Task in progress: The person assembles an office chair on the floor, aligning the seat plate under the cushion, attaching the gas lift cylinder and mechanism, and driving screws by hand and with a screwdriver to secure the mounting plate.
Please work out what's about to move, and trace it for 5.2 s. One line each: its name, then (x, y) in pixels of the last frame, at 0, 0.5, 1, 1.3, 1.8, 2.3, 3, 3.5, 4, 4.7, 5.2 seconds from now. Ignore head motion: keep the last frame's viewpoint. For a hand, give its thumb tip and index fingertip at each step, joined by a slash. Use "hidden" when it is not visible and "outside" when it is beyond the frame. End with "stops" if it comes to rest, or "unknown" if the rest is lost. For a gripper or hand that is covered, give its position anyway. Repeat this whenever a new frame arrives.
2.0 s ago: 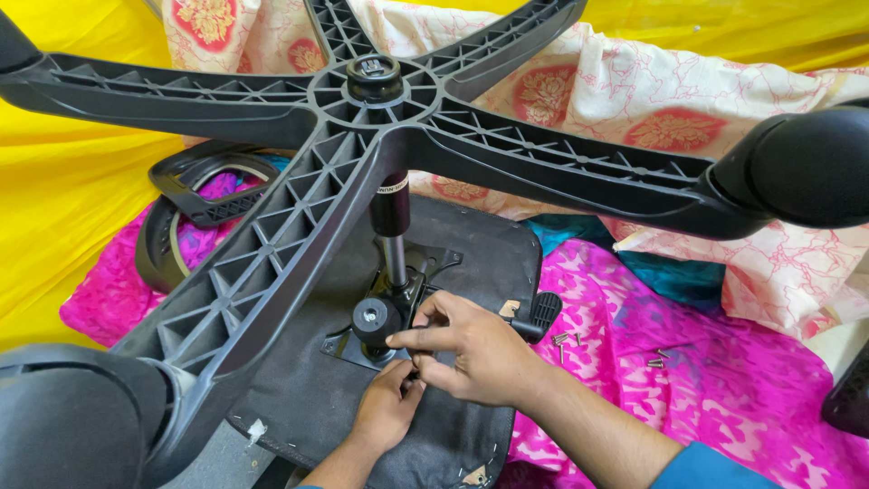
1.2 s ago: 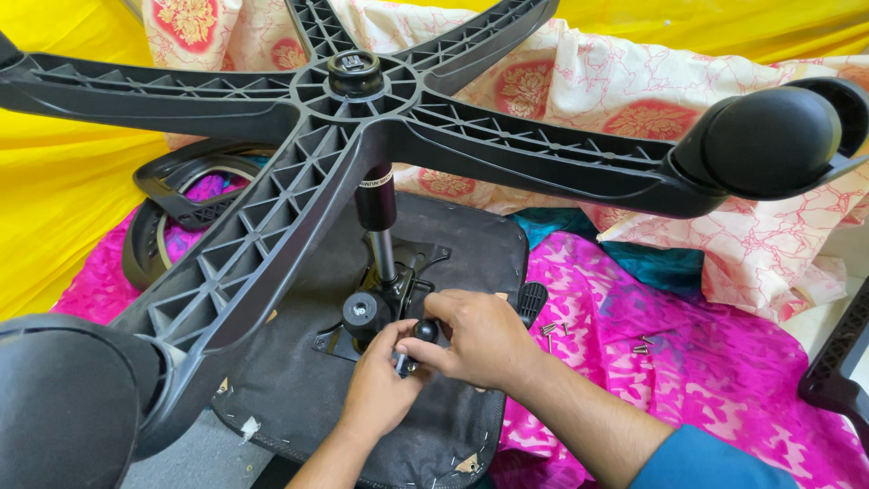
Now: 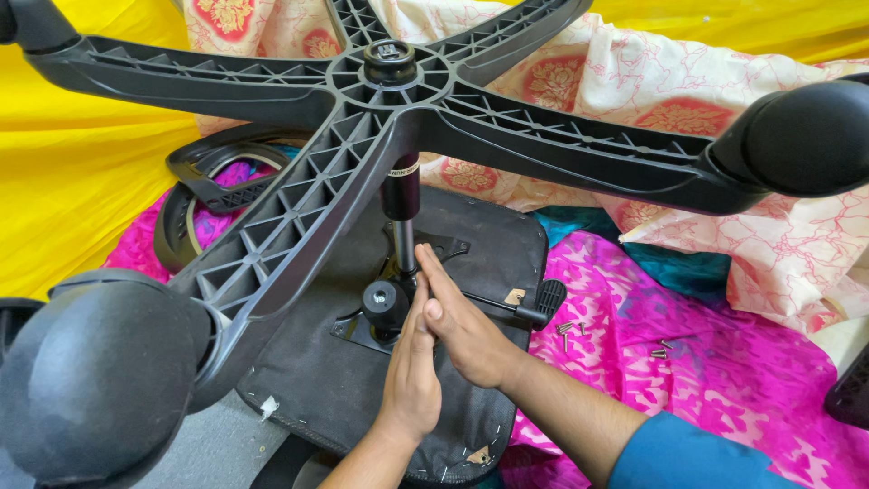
left hand: (420, 319)/(425, 277) (450, 277)/(407, 238) (443, 297)/(418, 281) (445, 314)/(416, 293) (450, 324)/(440, 288) (435, 292)/(423, 251) (464, 279)/(414, 235) (455, 306)/(412, 270) (444, 315)/(422, 311) (412, 297)/(426, 274) (399, 279)/(396, 254)
right hand: (431, 304)/(424, 247) (437, 354)/(428, 289) (441, 322)/(437, 300) (437, 257)/(426, 268) (460, 230)/(412, 229) (461, 258)/(421, 242) (471, 289)/(424, 285) (438, 348)/(419, 300) (425, 340)/(429, 296) (433, 248)/(412, 239) (433, 296)/(402, 272)

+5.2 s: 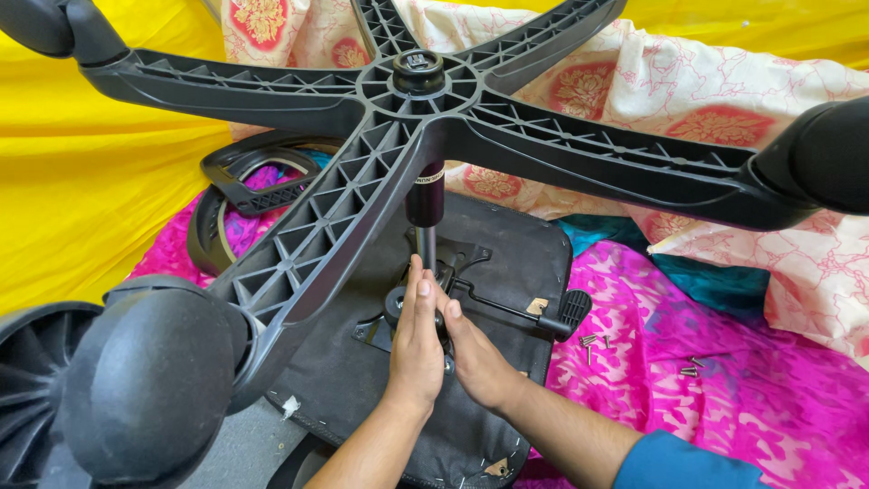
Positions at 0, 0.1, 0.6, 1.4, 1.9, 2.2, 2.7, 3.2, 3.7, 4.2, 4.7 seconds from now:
black and yellow screwdriver: hidden hidden hidden (429, 346) (437, 346) (440, 328) (438, 336) (433, 345) (602, 359) (597, 345) (575, 343)
left hand: (420, 285)/(416, 261) (429, 284)/(418, 256) (457, 306)/(440, 257) (425, 368)/(426, 344) (443, 377)/(436, 354) (435, 366)/(435, 356) (442, 367)/(434, 356) (439, 366)/(427, 360) (439, 371)/(431, 361) (443, 373)/(431, 365) (444, 377)/(432, 369)
right hand: (452, 304)/(422, 278) (451, 309)/(423, 287) (438, 358)/(424, 314) (438, 345)/(409, 304) (427, 335)/(407, 299) (449, 331)/(421, 285) (444, 334)/(426, 291) (428, 351)/(413, 307) (633, 300)/(625, 316) (589, 361)/(595, 351) (577, 362)/(581, 346)

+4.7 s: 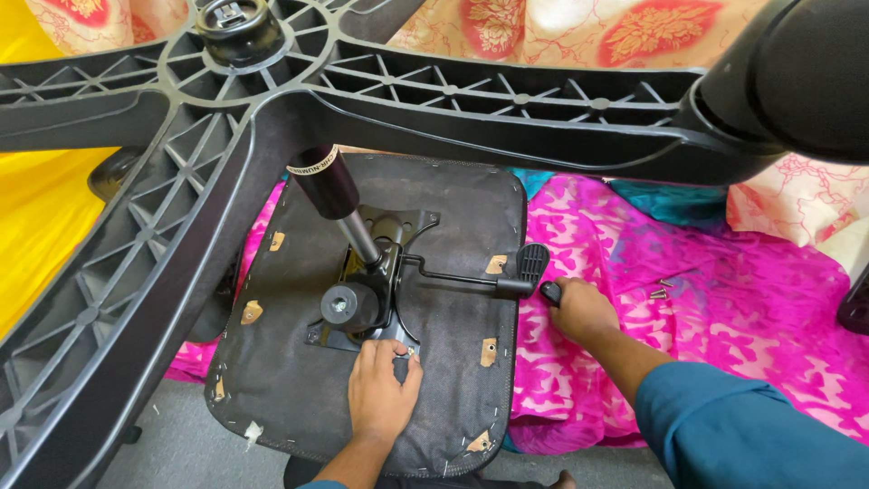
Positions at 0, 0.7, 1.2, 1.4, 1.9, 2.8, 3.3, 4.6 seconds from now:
black and yellow screwdriver: (551, 292) (548, 301) (532, 308) (521, 322) (456, 299) (378, 310) (354, 310) (354, 309)
silver screw: hidden hidden hidden (509, 360) (432, 343) (338, 384) (321, 399) (265, 351)
left hand: (414, 359)/(400, 353) (414, 357)/(404, 346) (405, 356)/(397, 342) (394, 356)/(383, 342) (436, 350)/(428, 318) (343, 391)/(338, 371) (327, 408)/(320, 384) (266, 359)/(273, 341)
right hand: (556, 311)/(558, 293) (555, 319)/(556, 297) (531, 336)/(534, 324) (500, 352)/(508, 339) (431, 329)/(447, 320) (364, 333)/(353, 279) (345, 331)/(345, 291) (332, 319)/(362, 290)

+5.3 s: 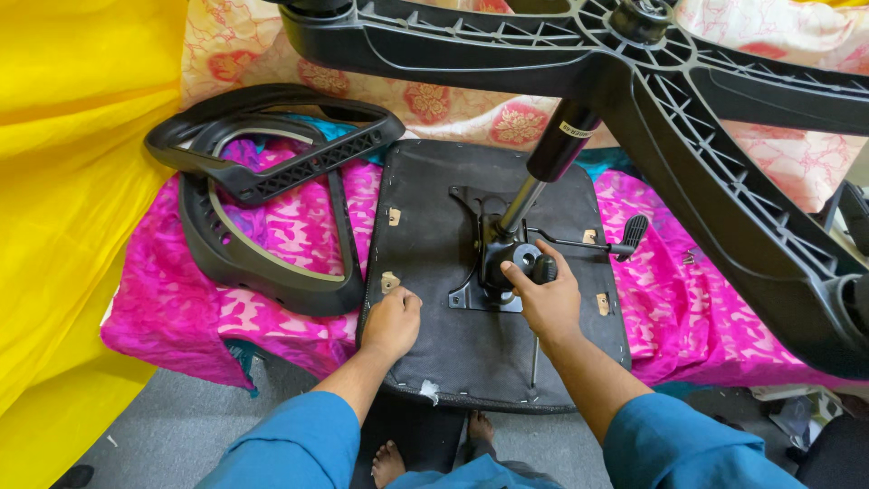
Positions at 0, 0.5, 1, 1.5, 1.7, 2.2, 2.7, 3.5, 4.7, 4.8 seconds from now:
black and yellow screwdriver: (543, 283) (536, 279) (533, 274) (534, 272) (533, 273) (518, 261) (511, 263) (510, 265) (496, 255) (495, 255)
silver screw: (406, 302) hidden hidden hidden hidden (427, 288) (443, 291) stops
left hand: (412, 296)/(415, 303) (436, 311)/(443, 298) (434, 310)/(444, 296) (433, 311)/(443, 295) (434, 311)/(444, 294) (431, 290)/(434, 284) (446, 293)/(447, 284) stops
right hand: (505, 270)/(534, 246) (498, 272)/(527, 247) (499, 273)/(529, 248) (497, 275)/(521, 247) (498, 276)/(522, 247) (524, 224)/(523, 238) (518, 227)/(513, 236) (523, 231)/(515, 239) (498, 233)/(497, 238) (496, 233)/(496, 238)

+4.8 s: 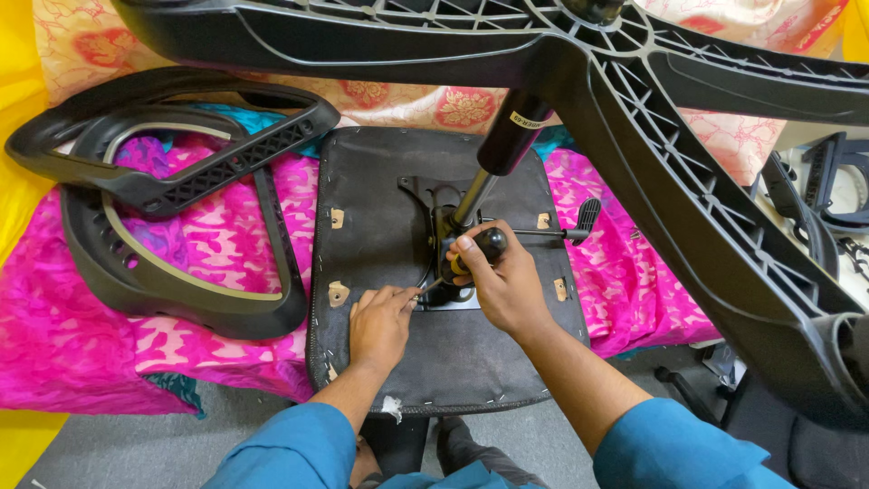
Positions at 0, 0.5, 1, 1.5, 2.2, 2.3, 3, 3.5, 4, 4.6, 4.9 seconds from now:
black and yellow screwdriver: (464, 261) (452, 258) (424, 264) (426, 271) (414, 278) (409, 277) (418, 278) (437, 298) (456, 303) (433, 282) (426, 267)
right hand: (464, 238)/(464, 241) (431, 253)/(444, 250) (397, 276)/(410, 217) (415, 269)/(405, 222) (409, 284)/(389, 227) (405, 288)/(380, 241) (403, 291)/(384, 250) (419, 301)/(390, 268) (447, 302)/(424, 256) (410, 284)/(406, 247) (428, 273)/(412, 222)

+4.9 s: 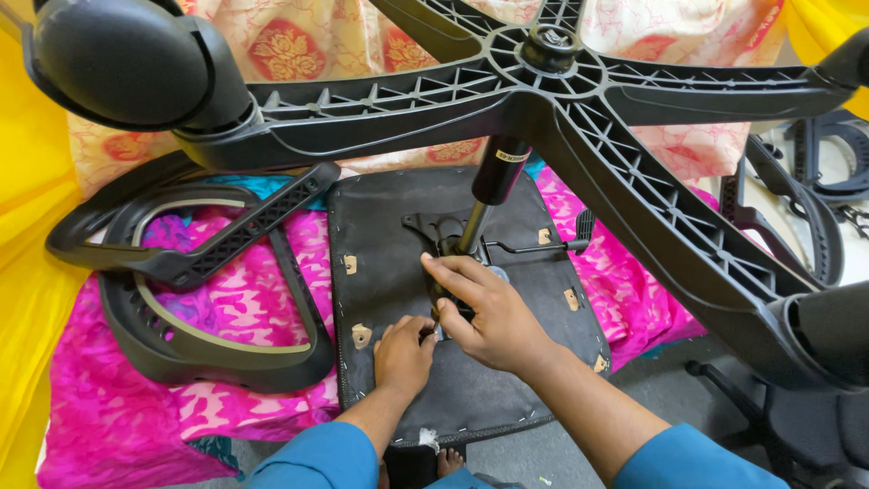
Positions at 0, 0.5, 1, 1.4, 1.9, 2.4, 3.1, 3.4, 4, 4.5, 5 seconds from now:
black and yellow screwdriver: (441, 299) (436, 300) (441, 291) (447, 300) (444, 301) (447, 300) (467, 290) (462, 294) (471, 288) (463, 286) (456, 285)
left hand: (435, 337)/(431, 328) (438, 333)/(434, 314) (425, 279)/(429, 277) (453, 303)/(444, 287) (434, 294)/(440, 284) (446, 277)/(445, 280) (462, 297)/(460, 282) (459, 295)/(458, 275) (468, 296)/(458, 257) (463, 245)/(444, 214) (480, 274)/(450, 266)
right hand: (444, 304)/(423, 260) (427, 317)/(424, 264) (434, 299)/(439, 263) (442, 320)/(447, 271) (450, 300)/(441, 273) (446, 289)/(446, 269) (481, 265)/(464, 246) (476, 255)/(447, 235) (499, 269)/(477, 241) (490, 314)/(463, 279) (485, 282)/(454, 282)

